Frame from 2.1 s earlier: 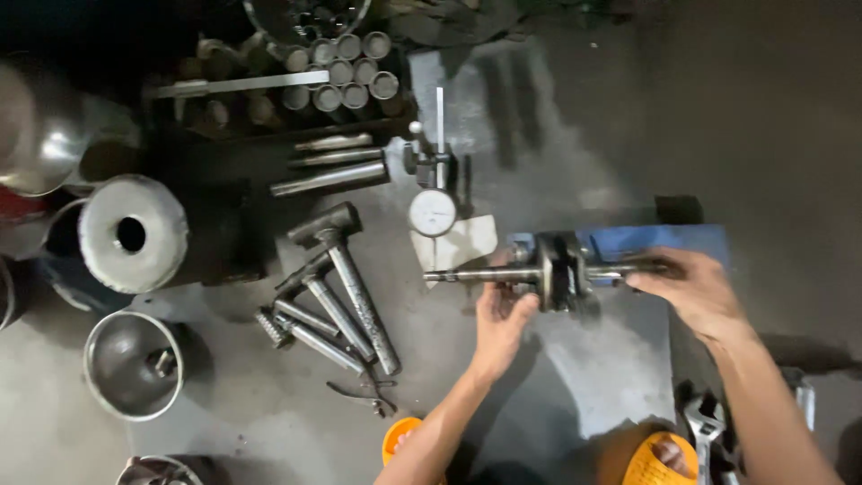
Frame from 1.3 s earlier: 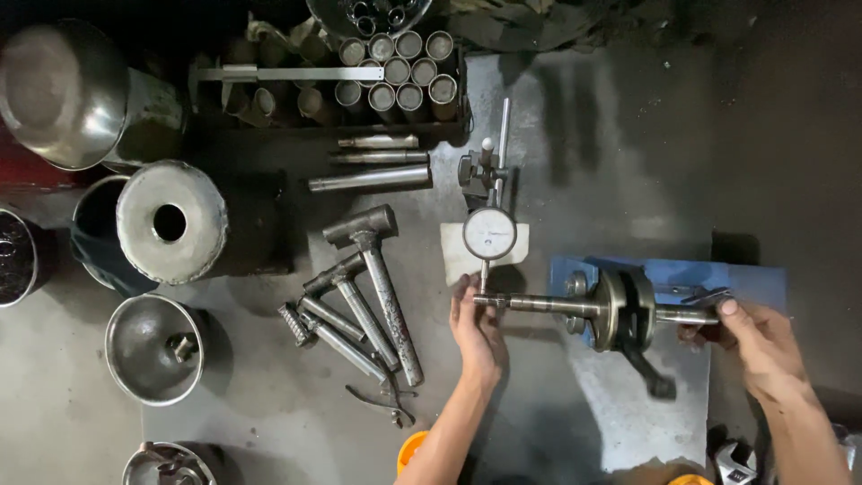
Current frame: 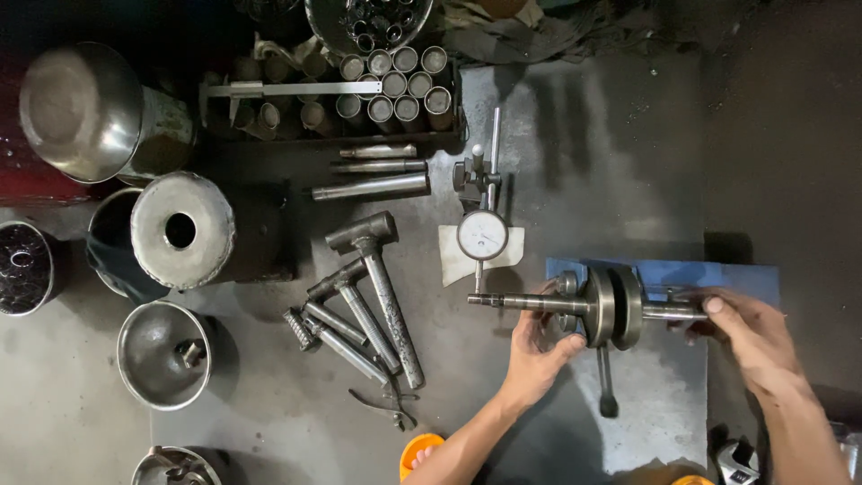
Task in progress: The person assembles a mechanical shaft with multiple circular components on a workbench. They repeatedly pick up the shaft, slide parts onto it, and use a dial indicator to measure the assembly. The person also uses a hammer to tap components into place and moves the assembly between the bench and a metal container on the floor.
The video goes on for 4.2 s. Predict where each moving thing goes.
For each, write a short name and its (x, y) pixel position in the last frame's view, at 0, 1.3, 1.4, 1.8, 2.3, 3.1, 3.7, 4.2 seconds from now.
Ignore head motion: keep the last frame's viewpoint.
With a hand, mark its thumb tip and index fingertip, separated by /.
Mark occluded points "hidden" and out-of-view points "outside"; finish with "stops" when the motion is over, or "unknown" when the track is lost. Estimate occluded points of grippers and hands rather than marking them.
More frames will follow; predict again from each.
steel crankshaft with connecting rod: (614, 307) (611, 308) (612, 308) (613, 309) (609, 344) (307, 431) (314, 420) (302, 443)
short threaded steel punch: (299, 329) (299, 329) (299, 329) (299, 329) (299, 329) (299, 329) (299, 329) (275, 337)
left hand: (583, 343)/(561, 289) (580, 344)/(561, 292) (580, 344)/(559, 288) (581, 345)/(557, 289) (525, 341)/(525, 353) (287, 468)/(287, 462) (304, 454)/(303, 449) outside
right hand: (706, 309)/(700, 300) (690, 306)/(685, 309) (689, 304)/(686, 306) (688, 314)/(686, 309) (699, 349)/(714, 366) (323, 392)/(330, 389) (322, 353)/(303, 351) (284, 349)/(282, 337)

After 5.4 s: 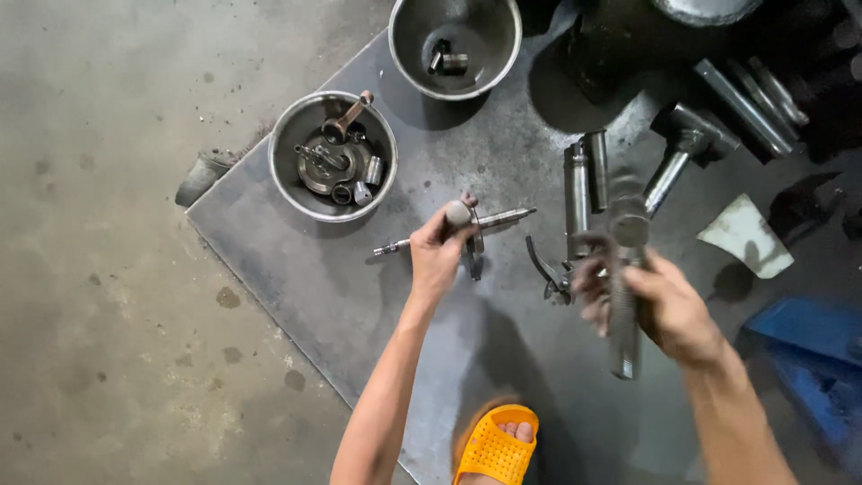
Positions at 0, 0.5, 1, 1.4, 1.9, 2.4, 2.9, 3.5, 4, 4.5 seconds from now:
steel crankshaft with connecting rod: (469, 230) (469, 230) (469, 230) (469, 230) (443, 258) (616, 302) outside (853, 461) (819, 444) (775, 432)
small steel hammer: (625, 263) (517, 233) (539, 277) (633, 166) (606, 207) stops
short threaded steel punch: (457, 217) (468, 225) (469, 246) (504, 184) (542, 207) stops
left hand: (485, 227)/(474, 202) (479, 238)/(475, 214) (473, 251)/(468, 220) (511, 200)/(499, 194) (402, 264)/(405, 263) (552, 286)/(561, 272) outside (816, 420)/(817, 406) (792, 407)/(786, 400) (830, 438)/(813, 386)
right hand: (622, 277)/(588, 249) (509, 251)/(530, 263) (551, 299)/(534, 285) (617, 190)/(634, 177) (493, 263)/(497, 249) (753, 365)/(765, 358) outside outside outside outside

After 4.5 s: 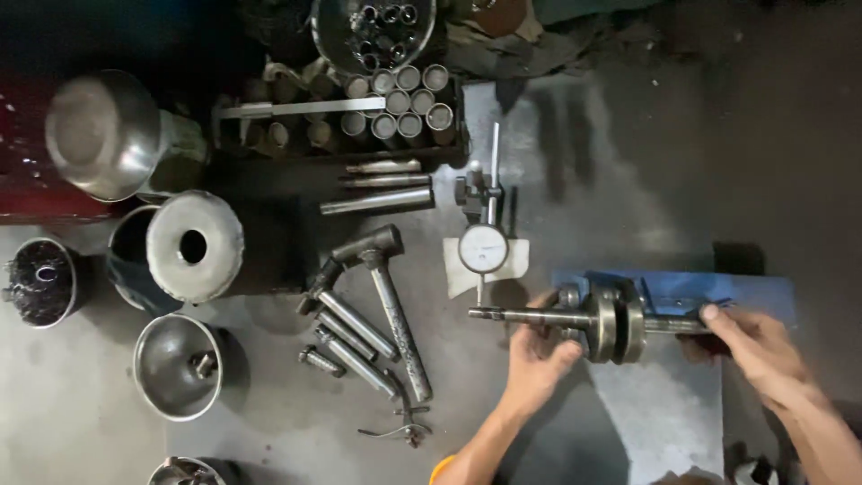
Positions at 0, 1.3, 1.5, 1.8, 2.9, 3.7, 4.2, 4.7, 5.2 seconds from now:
left hand: (576, 350)/(557, 294) (567, 352)/(553, 298) (480, 285)/(474, 264) (484, 227)/(474, 185) (486, 221)/(475, 174) (517, 341)/(506, 308) (580, 362)/(562, 314) stops
right hand: (710, 317)/(703, 326) (690, 356)/(689, 312) (701, 324)/(695, 316) (690, 348)/(688, 320) (711, 356)/(712, 319) (712, 347)/(700, 320) (693, 343)/(691, 324) (710, 325)/(700, 327) (692, 350)/(691, 309)

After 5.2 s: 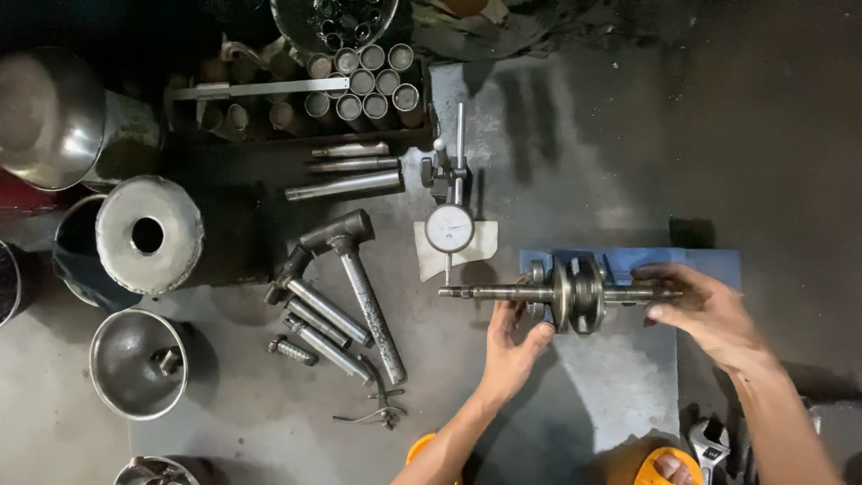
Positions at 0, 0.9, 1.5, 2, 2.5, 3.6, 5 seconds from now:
steel crankshaft with connecting rod: (579, 294) (561, 283) (562, 285) (572, 285) stops
short thick steel crank pin: (170, 361) (170, 361) (170, 361) (170, 361) (170, 361) (131, 403) outside
left hand: (551, 327)/(536, 285) (536, 320)/(509, 282) (538, 321)/(513, 283) (522, 365)/(514, 323) (113, 351)/(102, 342) (188, 381)/(152, 373) (248, 470)/(204, 465)
right hand: (654, 314)/(653, 275) (631, 302)/(638, 267) (642, 283)/(640, 269) (651, 305)/(648, 251) (389, 398)/(380, 380) (270, 388)/(263, 376) (257, 456)/(254, 446)

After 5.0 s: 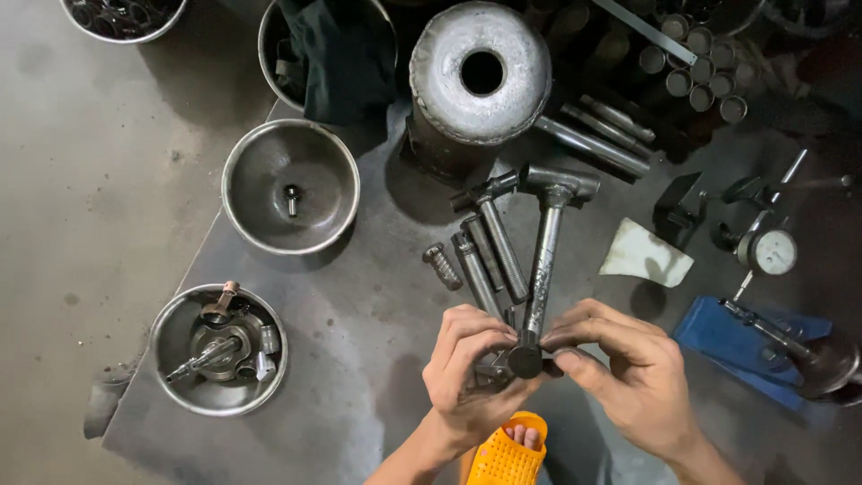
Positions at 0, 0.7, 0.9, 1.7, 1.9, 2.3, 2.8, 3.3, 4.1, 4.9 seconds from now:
steel crankshaft with connecting rod: (824, 364) (824, 364) (824, 364) (824, 364) (824, 364) (732, 359) (730, 355) (702, 345) (711, 354) (722, 368)
short thick steel crank pin: (520, 362) (497, 330) (477, 311) (312, 188) stops
left hand: (545, 369)/(513, 340) (495, 343)/(502, 320) (449, 306)/(487, 305) (317, 195)/(299, 187) (312, 187)/(291, 166) (689, 389)/(686, 350) (744, 384)/(735, 349) (704, 370)/(687, 329) (725, 379)/(714, 346) (770, 388)/(747, 344)
right hand: (560, 361)/(548, 349) (555, 320)/(551, 330) (542, 325)/(541, 336) outside outside (828, 404)/(799, 410) (799, 415)/(802, 392) (803, 404)/(805, 395) (809, 393)/(780, 400) (777, 410)/(767, 395)

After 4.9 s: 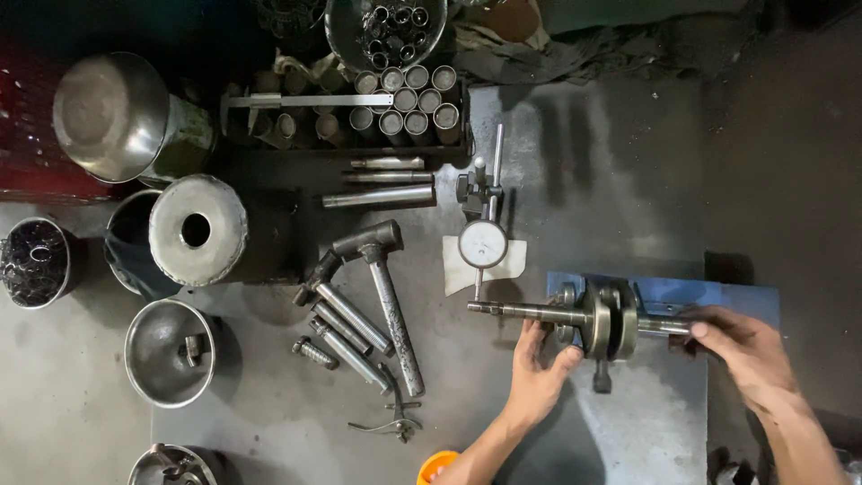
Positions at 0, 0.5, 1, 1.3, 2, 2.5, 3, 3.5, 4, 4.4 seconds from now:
steel crankshaft with connecting rod: (610, 321) (609, 318) (608, 316) (610, 318) (614, 341) (625, 348) (620, 341) stops
dial indicator on stand: (482, 244) (482, 244) (482, 244) (482, 244) (511, 243) (529, 246) (526, 254) stops
left hand: (580, 352)/(567, 308) (581, 352)/(568, 311) (541, 343)/(539, 309) (483, 247)/(456, 203) (494, 220)/(490, 167) (513, 225)/(504, 169) (514, 228)/(505, 174) (513, 232)/(505, 173) (514, 234)/(504, 173) (513, 241)/(500, 187)
right hand: (695, 334)/(687, 319) (693, 330)/(688, 325) (702, 326)/(690, 312) (692, 345)/(689, 313) (731, 326)/(702, 326) (714, 340)/(715, 348) (714, 337)/(693, 320) (700, 354)/(693, 325) (707, 352)/(705, 333) (717, 342)/(699, 322)

